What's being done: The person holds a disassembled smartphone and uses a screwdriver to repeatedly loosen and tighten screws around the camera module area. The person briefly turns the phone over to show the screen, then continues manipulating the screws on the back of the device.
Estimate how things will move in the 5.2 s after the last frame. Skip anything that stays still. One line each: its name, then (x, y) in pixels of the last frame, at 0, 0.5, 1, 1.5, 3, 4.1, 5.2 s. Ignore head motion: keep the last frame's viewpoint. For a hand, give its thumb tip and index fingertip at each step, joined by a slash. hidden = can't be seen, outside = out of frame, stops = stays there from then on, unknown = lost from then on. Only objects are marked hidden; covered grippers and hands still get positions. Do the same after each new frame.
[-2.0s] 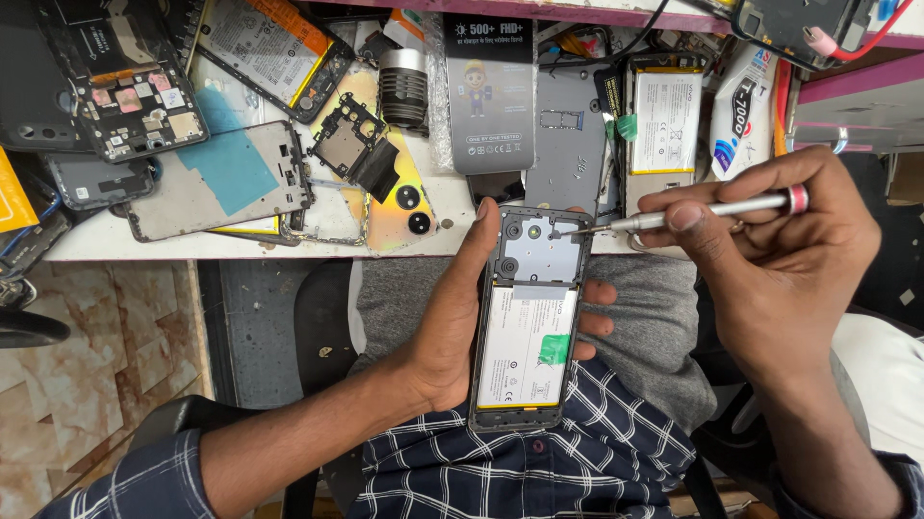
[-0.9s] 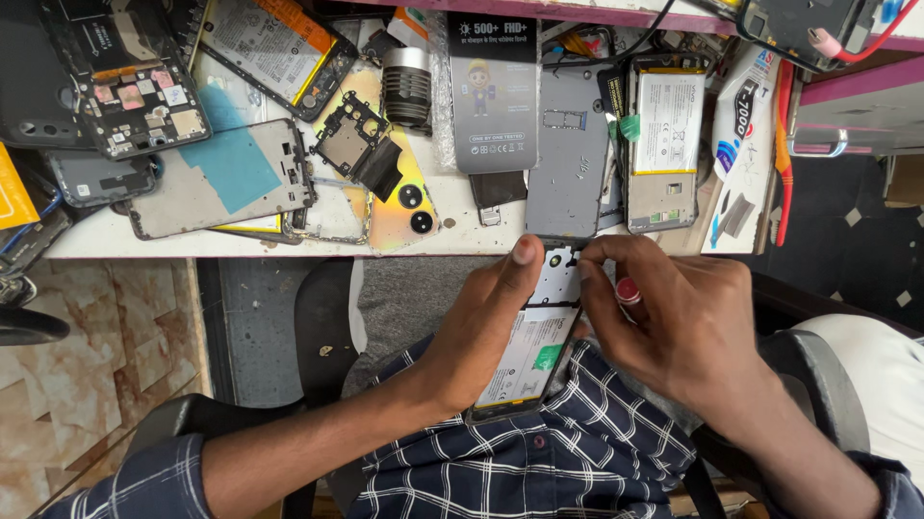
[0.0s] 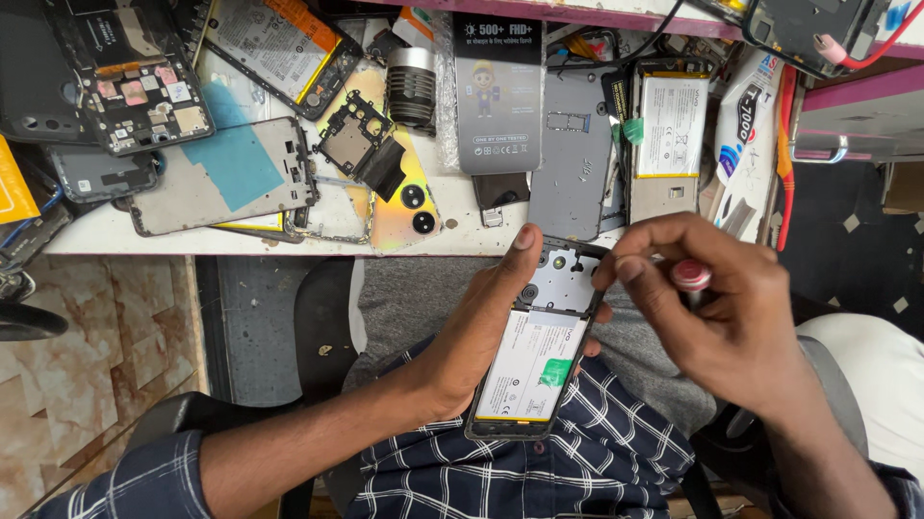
silver precision screwdriver with red cap: (694, 297) (748, 295) (690, 295) (668, 293) (669, 292) (701, 301) (675, 315)
left hand: (518, 235)/(596, 282) (502, 219)/(593, 255) (502, 218)/(596, 265) (520, 236)/(592, 291) (526, 240)/(591, 296) (535, 246)/(601, 278) (544, 258)/(604, 306)
right hand: (632, 263)/(621, 254) (661, 256)/(661, 250) (615, 276)/(607, 260) (590, 280)/(582, 261) (607, 262)/(604, 260) (631, 245)/(622, 232) (590, 281)/(583, 263)

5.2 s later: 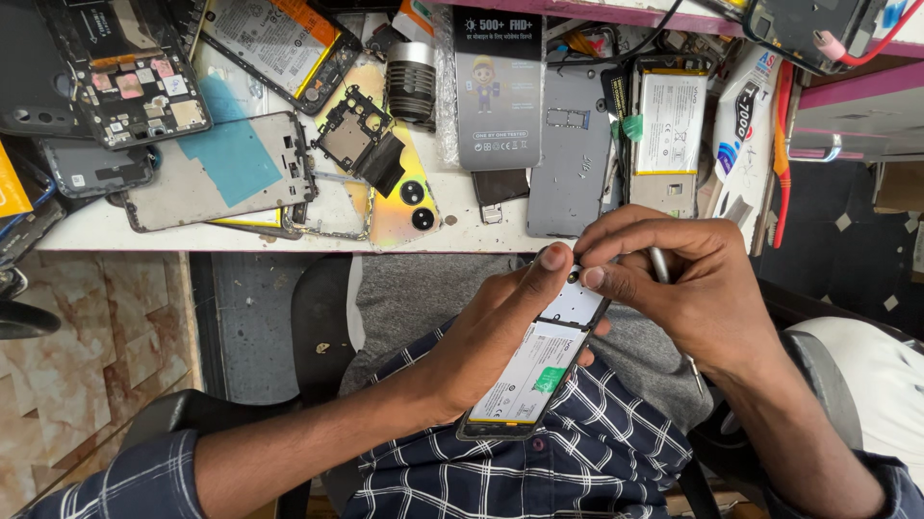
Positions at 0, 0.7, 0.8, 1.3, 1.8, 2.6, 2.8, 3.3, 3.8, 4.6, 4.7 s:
silver precision screwdriver with red cap: (676, 313) (681, 314) (681, 314) (670, 298) (678, 305) (683, 314) (689, 319) (692, 317) (692, 323) (698, 327) (700, 327)
left hand: (546, 256)/(604, 304) (552, 259)/(598, 320) (557, 258)/(599, 320) (549, 253)/(594, 319) (548, 255)/(599, 309) (564, 265)/(587, 331) (578, 297)/(569, 351) (572, 269)/(611, 315) (597, 322)/(606, 325) (594, 305)/(598, 341) (590, 301)/(599, 339)
right hand: (591, 278)/(583, 261) (589, 282)/(587, 263) (589, 283)/(587, 266) (591, 275)/(589, 263) (592, 274)/(589, 265) (594, 283)/(594, 267) (601, 295)/(604, 274) (600, 296)/(595, 273) (608, 304)/(601, 283) (607, 312)/(597, 298) (612, 309)/(596, 296)

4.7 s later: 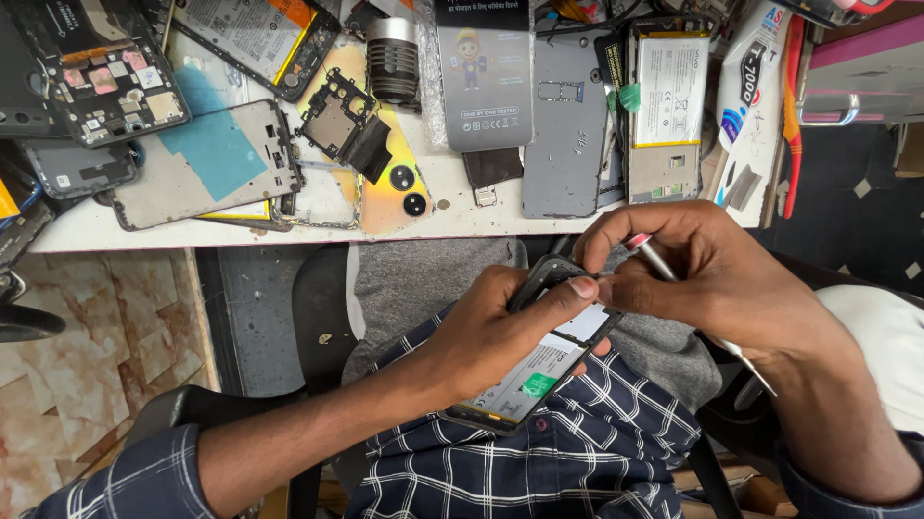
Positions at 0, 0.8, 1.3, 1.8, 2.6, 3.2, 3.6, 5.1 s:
opened smartphone with white battery and silver camera cover plate: (534, 350) (532, 337) (519, 316) (522, 316) (528, 316) (527, 313) (520, 316) (509, 328)
silver precision screwdriver with red cap: (702, 313) (767, 153) (660, 203) (764, 241) (688, 297) (674, 300) (660, 295) (646, 275)
left hand: (585, 290)/(597, 327) (559, 254)/(584, 300) (532, 229)/(564, 259) (542, 235)/(576, 266) (551, 248)/(583, 287) (560, 259)/(575, 297) (564, 292)/(569, 306) (548, 294)/(546, 307)
right hand: (610, 296)/(593, 283) (772, 149)/(789, 144) (664, 207)/(683, 195) (725, 217)/(767, 221) (665, 283)/(714, 320) (635, 296)/(702, 284) (594, 315)/(673, 251) (583, 302)/(655, 247)

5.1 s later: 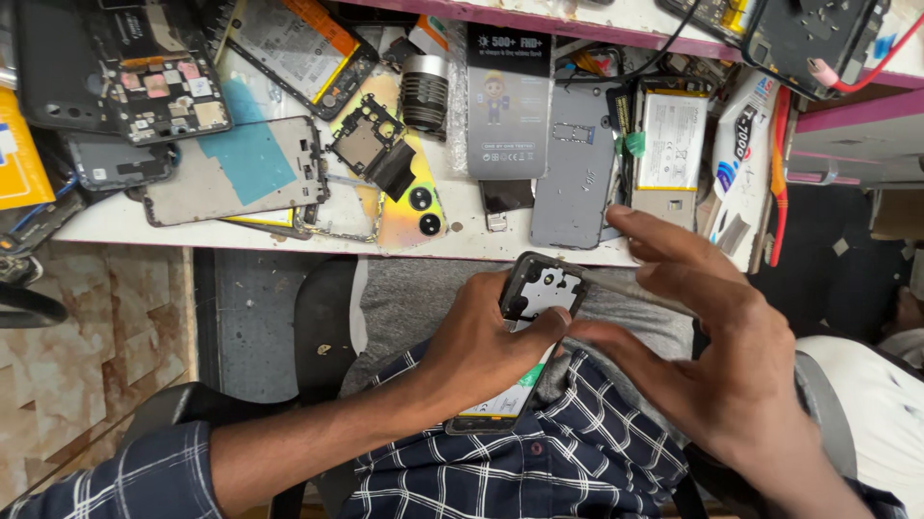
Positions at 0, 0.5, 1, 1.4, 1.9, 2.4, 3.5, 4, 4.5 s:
opened smartphone with white battery and silver camera cover plate: (517, 345) (519, 348) (520, 347) (516, 341) (516, 341) (509, 322) stops
silver precision screwdriver with red cap: (657, 298) (663, 292) (660, 303) (704, 221) (631, 203) (671, 209) (632, 202) stops
left hand: (557, 315)/(553, 327) (563, 317)/(571, 319) (564, 313)/(576, 311) (555, 304)/(563, 312) (555, 304)/(564, 315) (543, 280)/(555, 279) stops
right hand: (596, 321)/(668, 273) (602, 301)/(687, 274) (604, 292)/(685, 287) (676, 215)/(721, 211) (621, 207)/(642, 202) (661, 207)/(695, 199) (628, 203)/(652, 193) stops

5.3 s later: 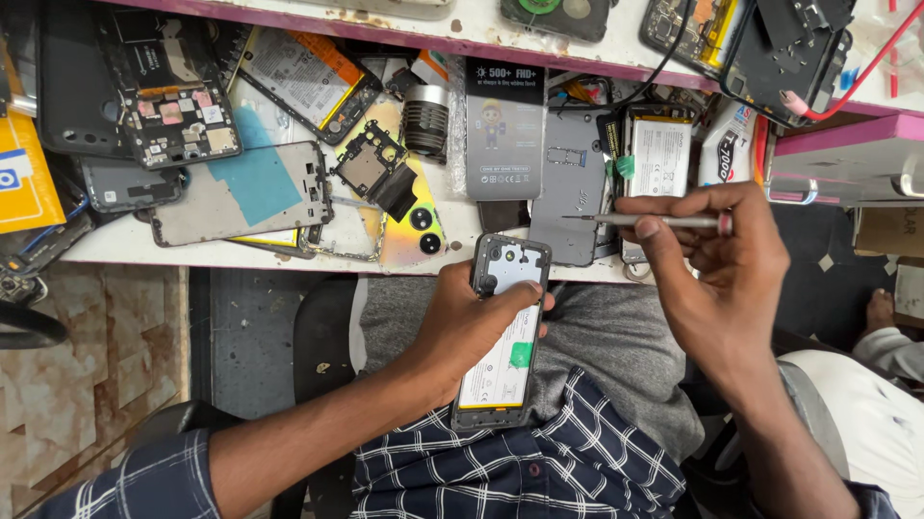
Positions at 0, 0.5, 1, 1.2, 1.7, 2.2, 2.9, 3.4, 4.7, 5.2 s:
opened smartphone with white battery and silver camera cover plate: (502, 333) (505, 329) (509, 335) (506, 339) (508, 344) (509, 338) (526, 335) stops
silver precision screwdriver with red cap: (653, 221) (634, 252) (621, 300) (611, 307) (603, 306) (608, 309) (630, 324) (657, 337) (665, 313) (668, 316)
left hand: (536, 291)/(546, 292) (538, 289)/(549, 287) (550, 302)/(559, 302) (547, 306)/(553, 310) (550, 312)/(543, 318) (542, 314)/(544, 313) (565, 300)/(571, 304) (568, 299)/(580, 304) (567, 295)/(583, 299) (566, 295)/(579, 310)
right hand: (649, 219)/(684, 210) (633, 249)/(666, 240) (574, 291)/(572, 267) (565, 287)/(568, 266) (560, 295)/(569, 283) (563, 301)/(565, 282) (589, 308)/(575, 277) (604, 302)/(595, 277) (640, 315)/(694, 285) (636, 312)/(686, 289)

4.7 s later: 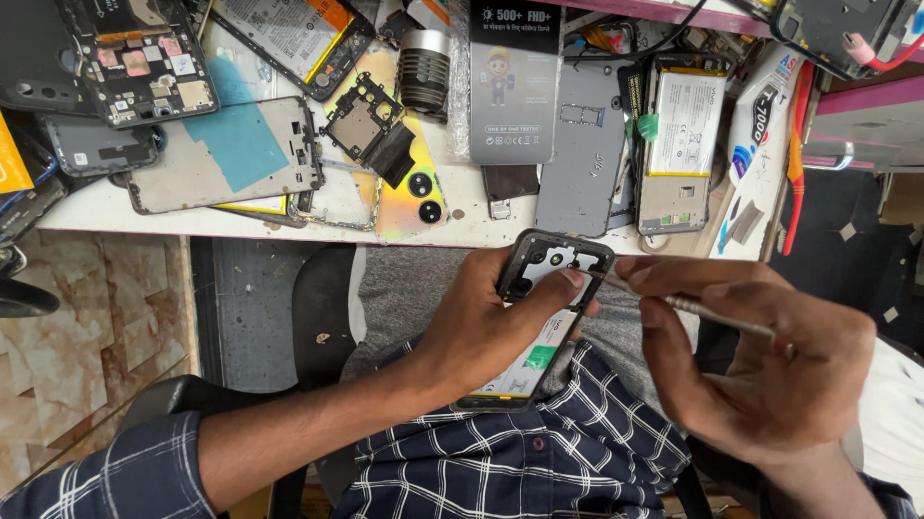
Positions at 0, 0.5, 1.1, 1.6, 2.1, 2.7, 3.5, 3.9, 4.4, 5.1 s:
silver precision screwdriver with red cap: (693, 307) (696, 311) (697, 310) (691, 311) (677, 315) (673, 297) (716, 305) (727, 329) (723, 330) (701, 327)
left hand: (578, 279)/(595, 283) (577, 280)/(590, 295) (579, 281)/(586, 300) (577, 281)/(583, 301) (571, 280)/(576, 286) (566, 271)/(585, 282) (572, 277)/(599, 284) (578, 274)/(591, 299) (582, 283)/(598, 286) (590, 294)/(610, 296)
right hand: (661, 306)/(732, 278) (657, 303)/(721, 282) (653, 298)/(730, 276) (647, 303)/(699, 285) (610, 315)/(706, 278) (628, 301)/(703, 269) (667, 298)/(685, 290) (717, 283)/(729, 275) (708, 257)/(724, 244) (646, 267)/(647, 248)

